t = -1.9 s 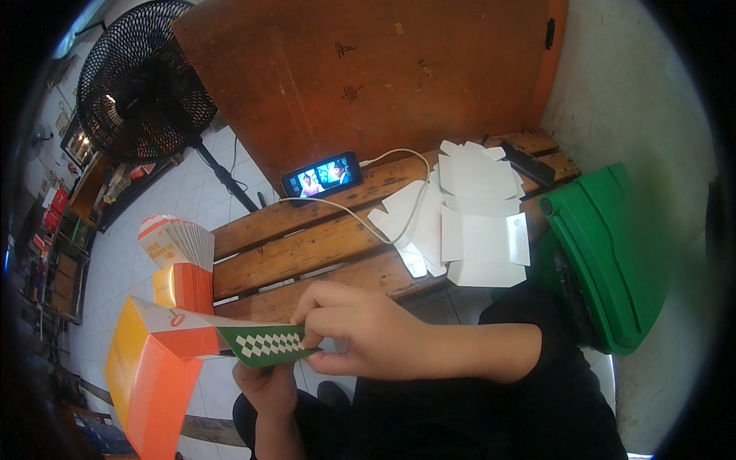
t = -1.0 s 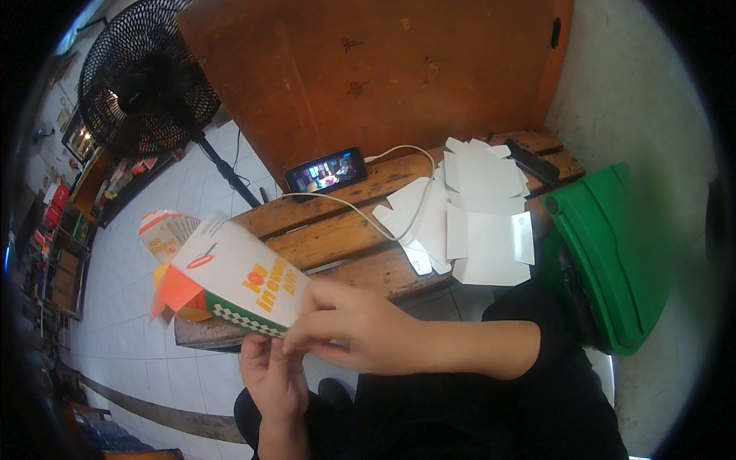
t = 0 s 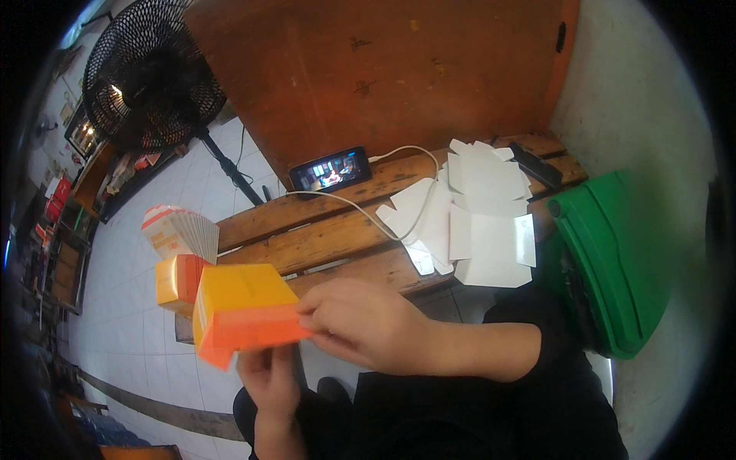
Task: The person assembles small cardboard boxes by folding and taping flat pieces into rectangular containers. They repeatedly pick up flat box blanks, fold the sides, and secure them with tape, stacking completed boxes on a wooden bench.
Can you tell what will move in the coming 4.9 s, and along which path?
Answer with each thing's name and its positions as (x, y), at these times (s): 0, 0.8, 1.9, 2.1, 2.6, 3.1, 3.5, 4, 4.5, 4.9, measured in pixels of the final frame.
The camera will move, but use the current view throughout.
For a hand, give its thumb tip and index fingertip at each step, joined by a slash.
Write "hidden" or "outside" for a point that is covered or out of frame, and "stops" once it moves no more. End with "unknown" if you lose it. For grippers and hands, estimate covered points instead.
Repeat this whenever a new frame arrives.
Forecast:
yellow, orange and white printed carton: (247, 310) (276, 340) (286, 331) (286, 332) (274, 334) (263, 316) (295, 345) (260, 339) (239, 303) (86, 304)
left hand: (284, 335)/(272, 313) (279, 339)/(272, 307) (291, 359)/(266, 339) (283, 364)/(257, 343) (275, 361)/(250, 341) (212, 340)/(210, 297) (238, 351)/(247, 303) (245, 370)/(221, 338) (200, 330)/(184, 307) (160, 335)/(114, 321)
right hand: (310, 336)/(308, 322) (303, 349)/(298, 332) (309, 352)/(306, 337) (308, 359)/(305, 345) (302, 362)/(295, 348) (310, 324)/(301, 246) (301, 358)/(296, 303) (310, 356)/(311, 335) (314, 283)/(317, 238) (105, 242)/(84, 222)

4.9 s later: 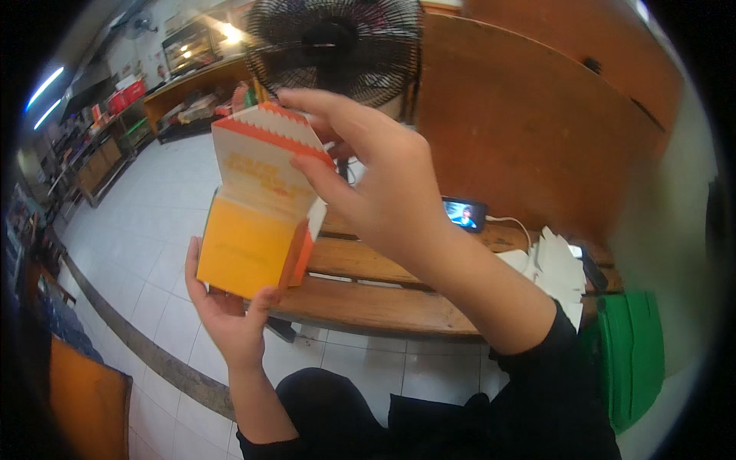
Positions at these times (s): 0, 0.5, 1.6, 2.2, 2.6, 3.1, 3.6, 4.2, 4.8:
yellow, orange and white printed carton: (259, 209) (257, 210) (278, 215) (290, 222) (321, 232) stops
yellow, orange and white printed carton: (560, 276) (560, 276) (560, 276) (560, 276) (549, 286) (548, 283) (550, 210) (540, 213) (500, 195)
left hand: (272, 287)/(200, 243) (286, 261)/(250, 224) (300, 250)/(263, 219) (297, 251)/(265, 223) (448, 329)/(440, 300) (462, 366)/(466, 344) (476, 359)/(482, 333) (422, 320)/(401, 294) (420, 309)/(413, 294)
right hand: (304, 160)/(296, 121) (275, 173)/(264, 165) (284, 226)/(292, 205) (478, 298)/(485, 279) (538, 320)/(568, 289) (576, 296)/(586, 274) (575, 280)/(616, 238) (473, 286)/(522, 238) (451, 304)/(494, 249)

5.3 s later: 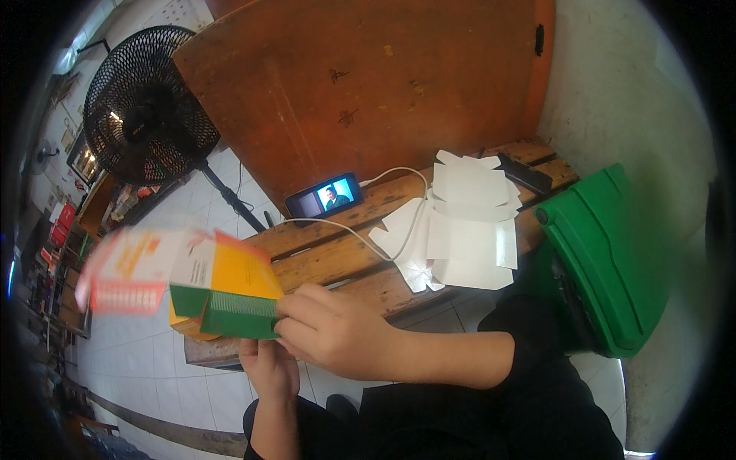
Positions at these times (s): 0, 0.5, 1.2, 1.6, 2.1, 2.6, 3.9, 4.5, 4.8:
yellow, orange and white printed carton: (190, 282) (196, 328) (189, 312) (190, 310) (204, 321) (217, 333) (253, 368) (245, 305) (248, 329)
left hand: (264, 328)/(261, 309) (273, 342)/(262, 316) (275, 341)/(267, 321) (283, 342)/(276, 325) (279, 334)/(274, 316) (264, 334)/(263, 309) (269, 341)/(257, 322) (293, 341)/(267, 318) (316, 354)/(262, 318)
right hand: (286, 342)/(283, 327) (284, 348)/(282, 333) (294, 346)/(288, 328) (292, 343)/(297, 330) (289, 341)/(285, 331) (296, 339)/(295, 329) (290, 356)/(284, 342) (286, 361)/(269, 329) (289, 350)/(275, 327)

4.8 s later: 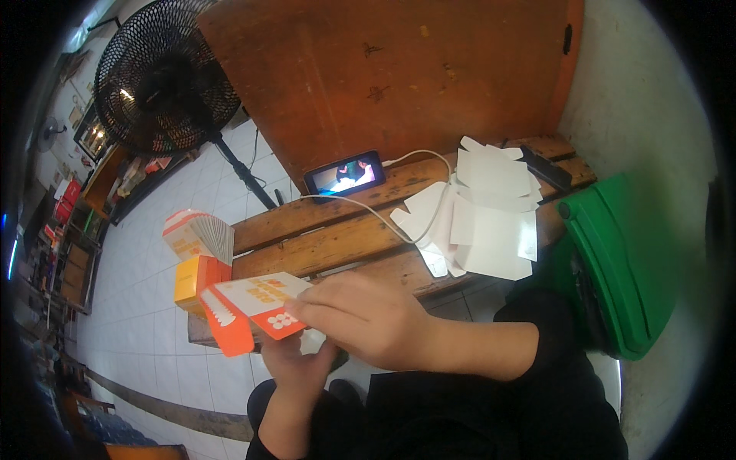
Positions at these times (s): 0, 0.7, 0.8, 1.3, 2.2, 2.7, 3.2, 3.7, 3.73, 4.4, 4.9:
yellow, orange and white printed carton: (265, 308) (298, 299) (298, 298) (291, 327) (274, 340) (309, 354) (231, 250) (217, 338) (214, 335) (206, 324) (205, 312)
left hand: (334, 338)/(279, 297) (249, 329)/(233, 316) (253, 332)/(235, 322) (280, 372)/(228, 363) (269, 362)/(229, 351) (247, 370)/(207, 310) (282, 334)/(267, 311) (276, 328)/(265, 306) (277, 328)/(264, 305) (284, 329)/(277, 318) (287, 327)/(269, 306)
right hand: (309, 332)/(296, 307) (309, 341)/(294, 328) (308, 344)/(296, 333) (311, 374)/(297, 359) (302, 379)/(290, 360) (306, 357)/(296, 336) (298, 334)/(290, 293) (308, 337)/(297, 325) (308, 340)/(297, 328) (308, 344)/(314, 328) (306, 339)/(308, 325)

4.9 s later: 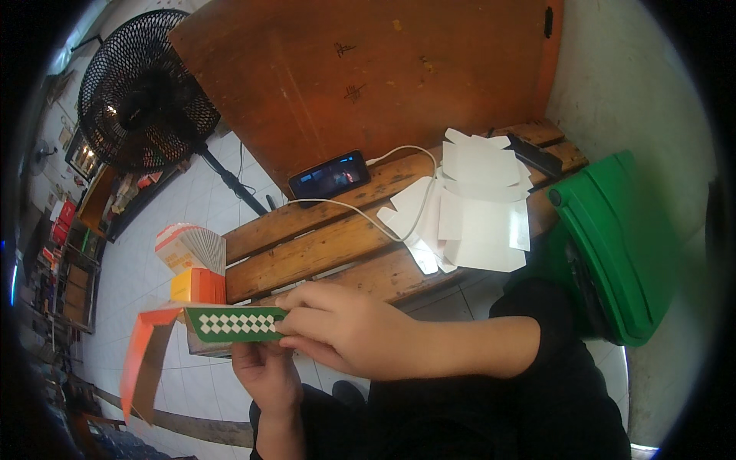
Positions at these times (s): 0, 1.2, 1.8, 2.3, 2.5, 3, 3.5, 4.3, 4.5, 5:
yellow, orange and white printed carton: (195, 325) (250, 279) (268, 292) (252, 321) (251, 322) (238, 327) (258, 345) (276, 328) stops
left hand: (277, 335)/(258, 315) (292, 332)/(281, 313) (288, 327)/(284, 314) (270, 326)/(259, 305) (270, 327)/(255, 305) (282, 333)/(261, 312) (276, 347)/(251, 313) (228, 331)/(214, 309) (268, 336)/(240, 320) (282, 346)/(245, 336)
right hand: (293, 347)/(294, 333) (292, 331)/(282, 290) (303, 326)/(300, 309) (305, 327)/(300, 314) (307, 325)/(300, 312) (294, 349)/(296, 341) (291, 356)/(288, 344) (295, 339)/(274, 322) (298, 345)/(286, 325) (293, 346)/(292, 329)

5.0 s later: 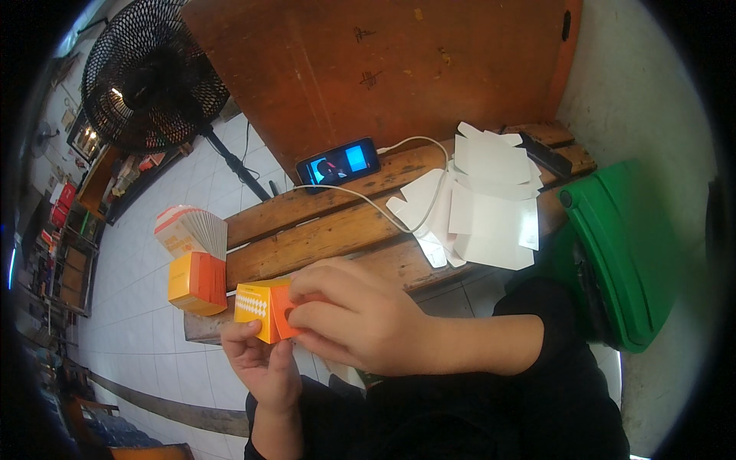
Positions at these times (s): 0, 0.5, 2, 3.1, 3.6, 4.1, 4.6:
yellow, orange and white printed carton: (279, 316) (273, 320) (148, 271) (175, 272) stops
flat white carton blank: (495, 198) (495, 198) (495, 198) (495, 198) (494, 195) (508, 179) (237, 147)
left hand: (286, 337)/(247, 324) (267, 341)/(237, 316) (187, 305)/(160, 290) (218, 290)/(180, 289) (206, 287)/(173, 286) (246, 277)/(208, 263) (365, 312)/(322, 294)
right hand: (298, 337)/(299, 319) (295, 345)/(290, 324) (257, 171)/(247, 126) (230, 256)/(210, 234) (504, 219)/(526, 173) (546, 163)/(545, 144) (354, 242)/(321, 215)

